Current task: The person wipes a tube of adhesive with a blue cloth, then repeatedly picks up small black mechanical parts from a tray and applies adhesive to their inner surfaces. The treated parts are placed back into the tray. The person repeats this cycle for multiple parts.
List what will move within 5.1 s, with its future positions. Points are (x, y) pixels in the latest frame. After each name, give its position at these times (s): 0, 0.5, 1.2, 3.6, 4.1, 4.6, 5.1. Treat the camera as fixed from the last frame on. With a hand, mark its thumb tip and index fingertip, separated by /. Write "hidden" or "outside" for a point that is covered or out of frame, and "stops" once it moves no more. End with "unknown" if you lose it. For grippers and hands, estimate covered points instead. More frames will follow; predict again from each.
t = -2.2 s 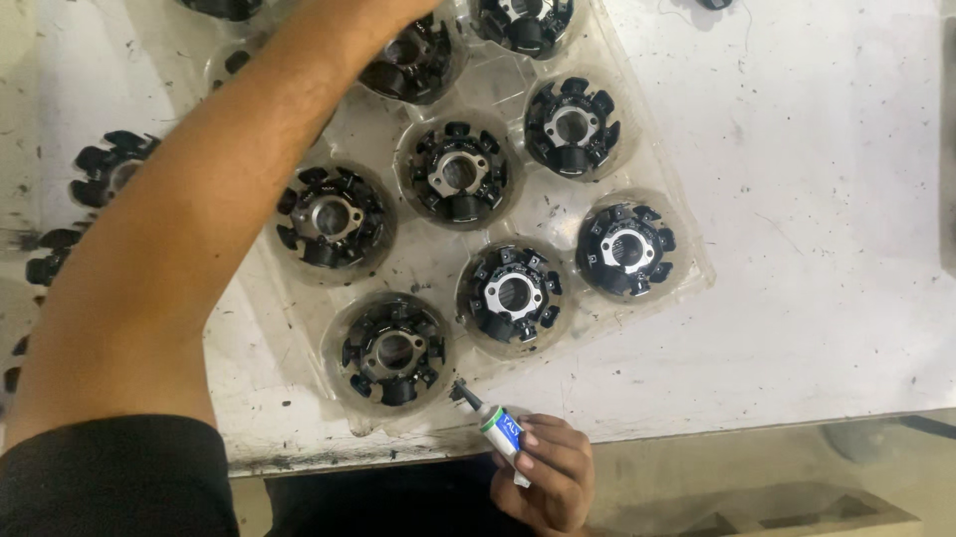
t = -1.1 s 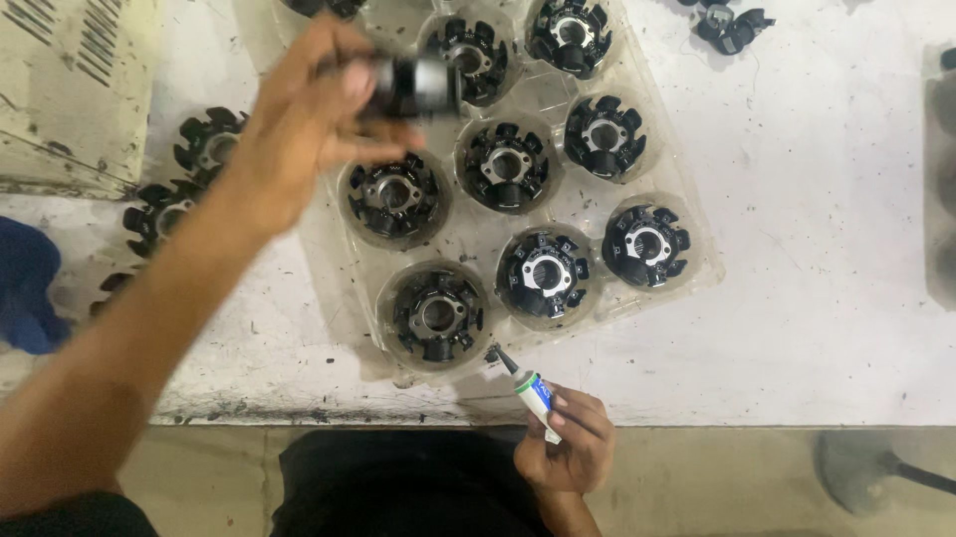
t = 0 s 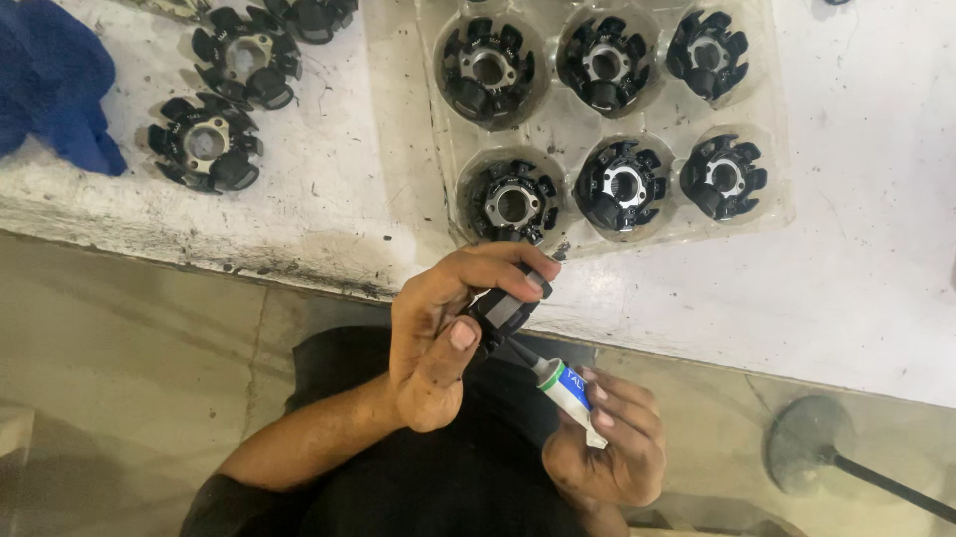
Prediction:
white and blue adhesive tube: (568, 394) (566, 397) (576, 399) (603, 308) (596, 315) (598, 310) (618, 299)
left hand: (469, 323)/(524, 289) (478, 311)/(532, 292) (451, 302)/(500, 262) unknown
right hand: (579, 394)/(602, 414) (575, 401)/(588, 419) (582, 400)/(603, 421) (608, 315)/(631, 319) (602, 323)/(624, 325) (603, 320)/(626, 324) (627, 311)/(650, 311)

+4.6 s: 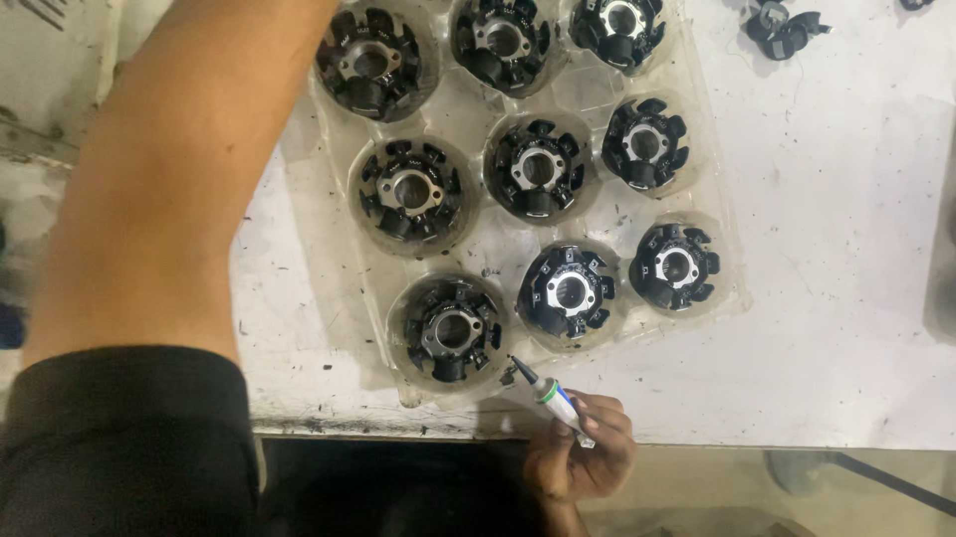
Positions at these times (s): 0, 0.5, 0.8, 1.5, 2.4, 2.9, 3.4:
white and blue adhesive tube: (560, 406) (581, 391) (576, 427) (515, 520) (518, 525) (528, 523) (527, 526)
black stator core with metal hub: hidden (469, 347) (391, 424) (411, 513) (417, 479) (415, 460) (428, 461)
left hand: (481, 43)/(440, 21) (461, 383)/(439, 258) (346, 470)/(398, 343) outside/(447, 463) (402, 505)/(436, 429) (345, 454)/(415, 385) (373, 440)/(438, 394)
right hand: (567, 417)/(590, 421) (590, 406)/(614, 401) (575, 449)/(604, 415) (526, 522)/outside (527, 525)/outside (533, 523)/outside (534, 533)/outside

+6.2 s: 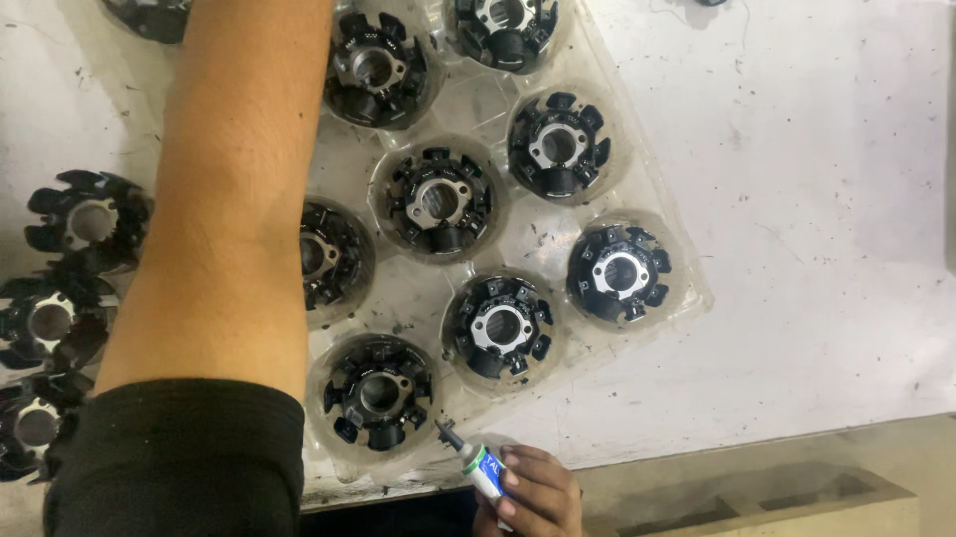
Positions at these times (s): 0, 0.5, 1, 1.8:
white and blue adhesive tube: (487, 476) (490, 462) (540, 438) outside
black stator core with metal hub: hidden hidden (342, 498) outside
right hand: (477, 484)/(504, 499) (487, 471)/(511, 484) (544, 449)/(571, 444) outside

